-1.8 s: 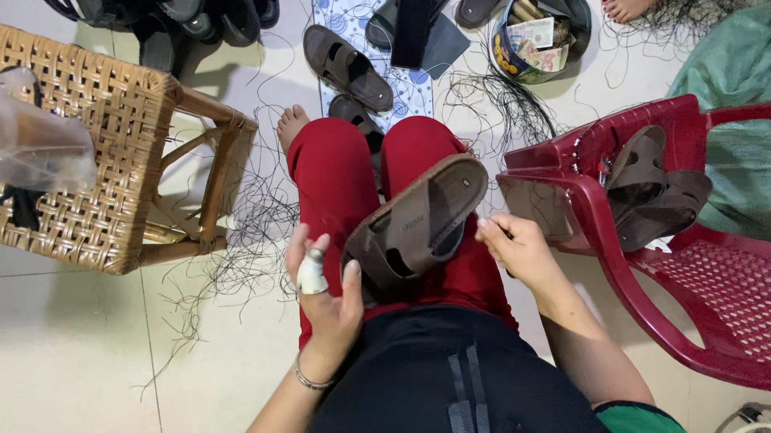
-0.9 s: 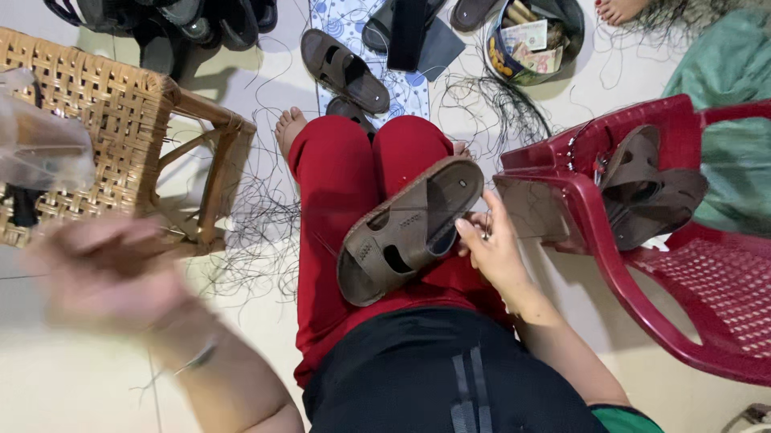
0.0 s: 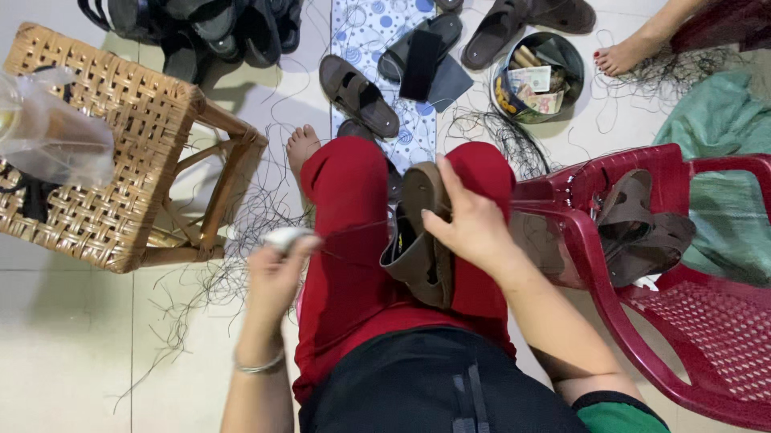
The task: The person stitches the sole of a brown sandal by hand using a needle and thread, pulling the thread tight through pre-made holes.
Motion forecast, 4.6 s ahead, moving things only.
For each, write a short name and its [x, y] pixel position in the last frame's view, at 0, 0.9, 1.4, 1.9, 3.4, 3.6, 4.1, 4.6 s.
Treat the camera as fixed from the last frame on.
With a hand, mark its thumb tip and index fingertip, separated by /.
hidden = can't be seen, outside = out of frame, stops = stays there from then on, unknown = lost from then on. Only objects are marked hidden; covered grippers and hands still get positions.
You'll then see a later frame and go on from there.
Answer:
brown sandal: [422, 237] [420, 181] [418, 170] [425, 169] [427, 155] [426, 165] [431, 155] [429, 176]
stitching awl with hooked needle: [474, 226] [479, 208] [471, 211] [450, 203] [473, 203] [439, 201] [467, 190] [492, 210]
black stitching thread: [355, 229] [423, 224] [423, 224] [416, 222] [421, 218] [415, 220] [430, 213] [444, 220]
left hand: [318, 243]/[317, 237] [430, 244]/[422, 162] [430, 236]/[421, 159] [428, 225]/[420, 212] [419, 210]/[411, 184] [417, 215]/[406, 189] [427, 214]/[427, 179] [423, 211]/[420, 207]
right hand: [427, 219]/[442, 153] [464, 223]/[447, 207] [466, 219]/[446, 208] [444, 209]/[443, 190] [466, 211]/[446, 203] [448, 208]/[439, 198] [463, 202]/[440, 181] [471, 199]/[464, 210]

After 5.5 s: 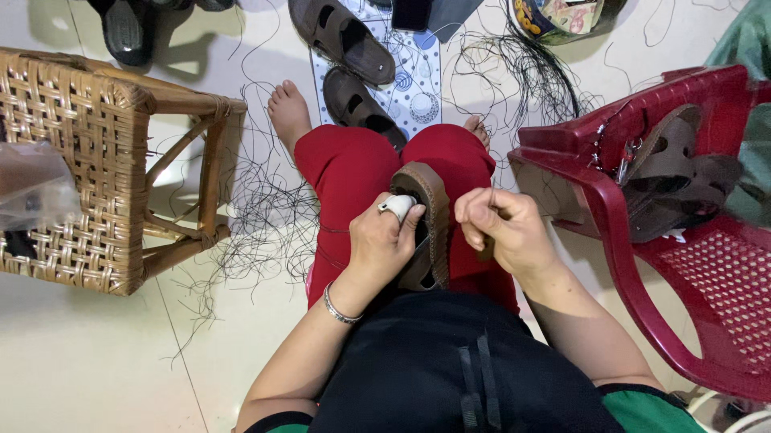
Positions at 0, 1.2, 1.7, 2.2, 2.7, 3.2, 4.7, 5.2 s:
brown sandal: [423, 227] [413, 197] [413, 197] [413, 197] [413, 197] [410, 199] [423, 229] [416, 228]
stitching awl with hooked needle: [489, 235] hidden [510, 230] [510, 219] [493, 216] [484, 216] [525, 206] [479, 239]
black stitching thread: [448, 216] [424, 220] [453, 213] [359, 195] [367, 226] [422, 212] [461, 207] [436, 206]
left hand: [422, 206]/[408, 215] [361, 252]/[357, 255] [209, 123]/[257, 109] [460, 244]/[434, 208] [212, 196]/[171, 185] [441, 229]/[418, 156] [407, 214]/[406, 202] [411, 201]/[388, 216]
right hand: [473, 203]/[472, 221] [760, 120]/[748, 134] [475, 233]/[462, 236] [472, 206]/[470, 221] [476, 229]/[457, 215] [500, 229]/[453, 203] [499, 214]/[478, 187] [459, 202]/[464, 226]

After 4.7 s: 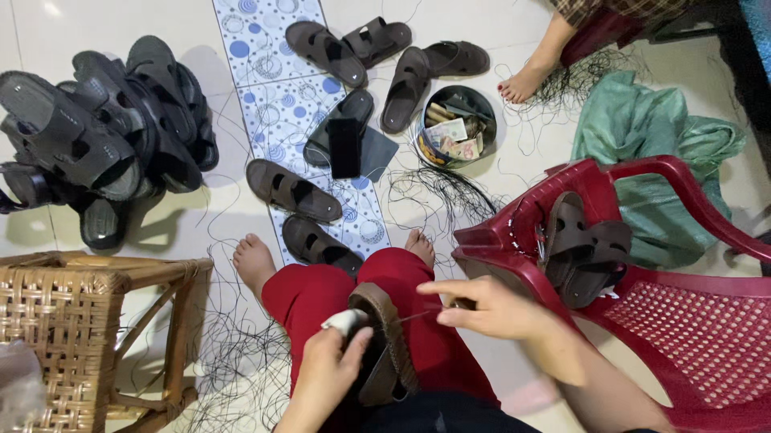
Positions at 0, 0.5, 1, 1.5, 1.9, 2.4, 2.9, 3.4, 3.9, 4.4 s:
stitching awl with hooked needle: [460, 304] [433, 342] [419, 341] [555, 222] [423, 337] [430, 314] [460, 280] [424, 312] [392, 315] [392, 315]
black stitching thread: [412, 316] [391, 321] [368, 325] [437, 289] [397, 300] [338, 316] [323, 321] [376, 328] [376, 328] hidden
left hand: [368, 333]/[366, 322] [372, 320]/[355, 338] [349, 326]/[357, 320] [349, 366]/[323, 385] [265, 323]/[295, 311] [260, 280]/[287, 277] [191, 348]/[202, 368] [384, 341]/[344, 282] [394, 341]/[363, 281] [377, 342]/[369, 339]
right hand: [441, 316]/[421, 297] [408, 313]/[418, 333] [392, 341]/[374, 335] [534, 213]/[534, 207] [406, 343]/[396, 316] [409, 292]/[411, 316] [446, 287]/[435, 252] [424, 323]/[403, 320] [396, 320]/[392, 312] [395, 320]/[391, 307]

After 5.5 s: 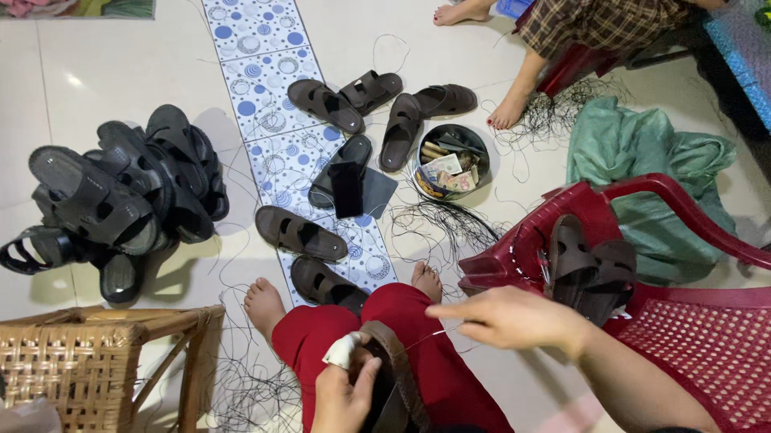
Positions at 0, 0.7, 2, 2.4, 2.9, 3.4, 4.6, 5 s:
stitching awl with hooked needle: [472, 322] [440, 350] [535, 270] [442, 350] [435, 350] [442, 322] [395, 347] [393, 350]
black stitching thread: [422, 340] [398, 351] hidden hidden [334, 356] [327, 379] hidden hidden
left hand: [374, 362]/[367, 339] [375, 352]/[370, 356] [349, 395]/[346, 392] [316, 376]/[342, 372] [256, 335]/[287, 326] [186, 399]/[199, 409] [385, 368]/[364, 347] [367, 390]/[375, 383]
right hand: [458, 331]/[424, 317] [417, 345]/[418, 359] [541, 229]/[541, 226] [420, 356]/[410, 312] [423, 311]/[426, 342] [438, 333]/[415, 300] [397, 353]/[392, 338] [396, 356]/[391, 340]

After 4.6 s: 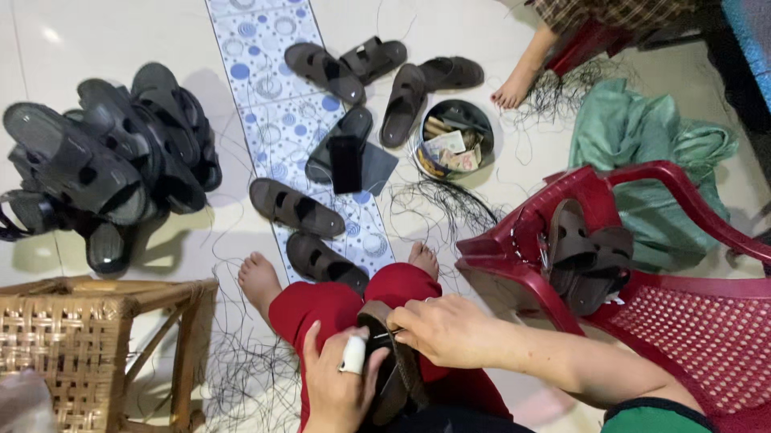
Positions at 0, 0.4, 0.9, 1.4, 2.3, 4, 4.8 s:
brown sandal: [392, 362] [390, 364] [394, 364] [388, 363] [382, 363] [373, 361] [382, 349]
stitching awl with hooked needle: [399, 332] [397, 334] [430, 322] [442, 320] hidden [436, 297] [445, 316]
black stitching thread: hidden hidden hidden [398, 336] hidden [332, 359] [306, 354]
left hand: [388, 352]/[367, 331] [371, 374]/[378, 366] [377, 356]/[369, 329] [384, 351]/[365, 366] [364, 357]/[362, 323] [170, 388]/[184, 396] [405, 352]/[374, 306]
right hand: [400, 338]/[396, 323] [399, 340]/[395, 324] [419, 340]/[390, 325] [428, 329]/[417, 333] [386, 359]/[382, 358] [437, 306]/[413, 275] [461, 337]/[410, 323]

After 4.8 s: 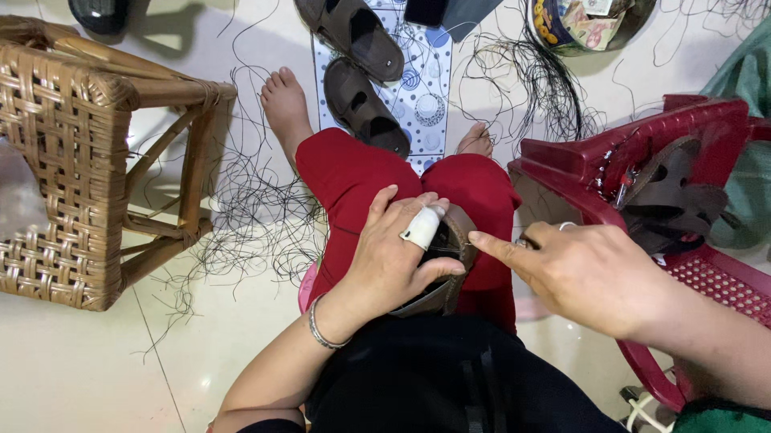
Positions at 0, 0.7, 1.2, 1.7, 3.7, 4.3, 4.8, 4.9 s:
stitching awl with hooked needle: [523, 243] [469, 245] [534, 239] [535, 270] [527, 238] [518, 237] [464, 240] [468, 240]
black stitching thread: [346, 231] [329, 292] [329, 285] hidden [371, 240] [439, 249] hidden hidden
left hand: [465, 270]/[443, 203] [458, 292]/[448, 290] [435, 256]/[439, 220] [415, 232]/[417, 210] [226, 201]/[235, 224] [464, 269]/[432, 184] [457, 267]/[435, 197] [452, 261]/[437, 220]
right hand: [529, 270]/[476, 235] [479, 251]/[470, 233] [549, 239]/[492, 231] [520, 251]/[508, 267] [513, 258]/[483, 219] [524, 318]/[473, 229] [465, 253]/[466, 229] [470, 258]/[469, 232]

